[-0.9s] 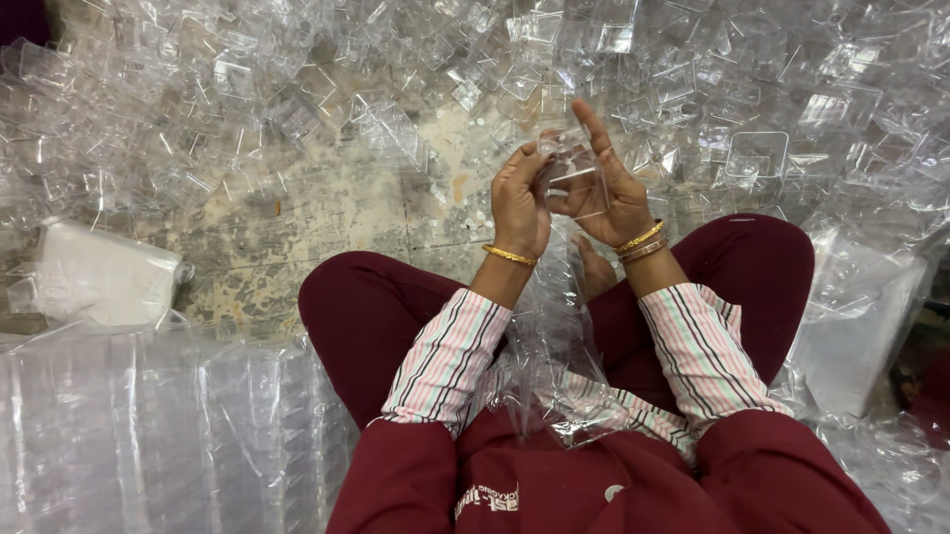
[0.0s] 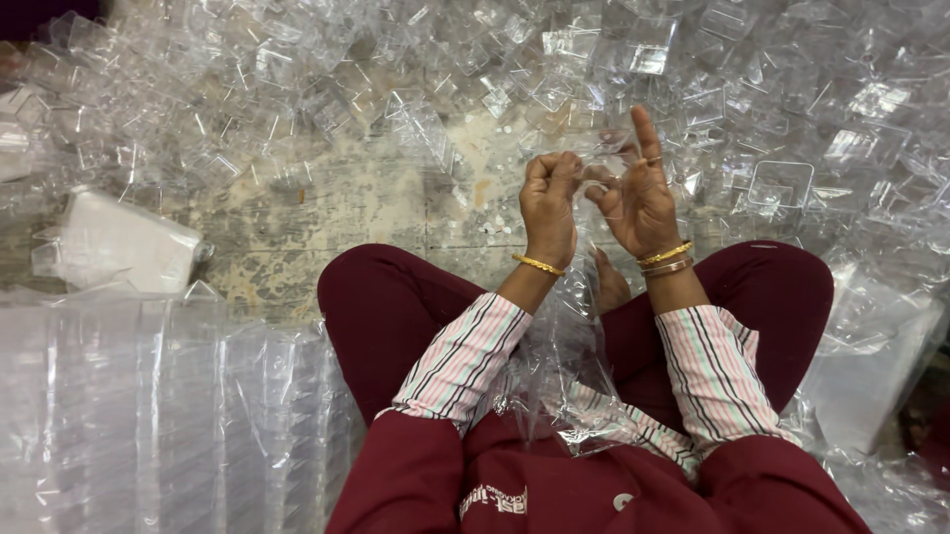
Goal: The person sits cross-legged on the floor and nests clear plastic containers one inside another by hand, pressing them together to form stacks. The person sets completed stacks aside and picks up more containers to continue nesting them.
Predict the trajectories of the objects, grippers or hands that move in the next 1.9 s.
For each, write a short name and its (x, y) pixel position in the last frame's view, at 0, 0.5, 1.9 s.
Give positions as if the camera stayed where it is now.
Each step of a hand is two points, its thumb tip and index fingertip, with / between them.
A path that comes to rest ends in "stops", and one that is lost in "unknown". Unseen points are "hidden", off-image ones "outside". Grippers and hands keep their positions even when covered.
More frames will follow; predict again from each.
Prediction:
long clear plastic bag: (560, 341) (562, 338) (559, 322)
left hand: (566, 156)/(573, 158) (590, 164)/(565, 146) (564, 167)/(563, 155)
right hand: (646, 158)/(639, 109) (611, 156)/(639, 105) (574, 184)/(603, 145)

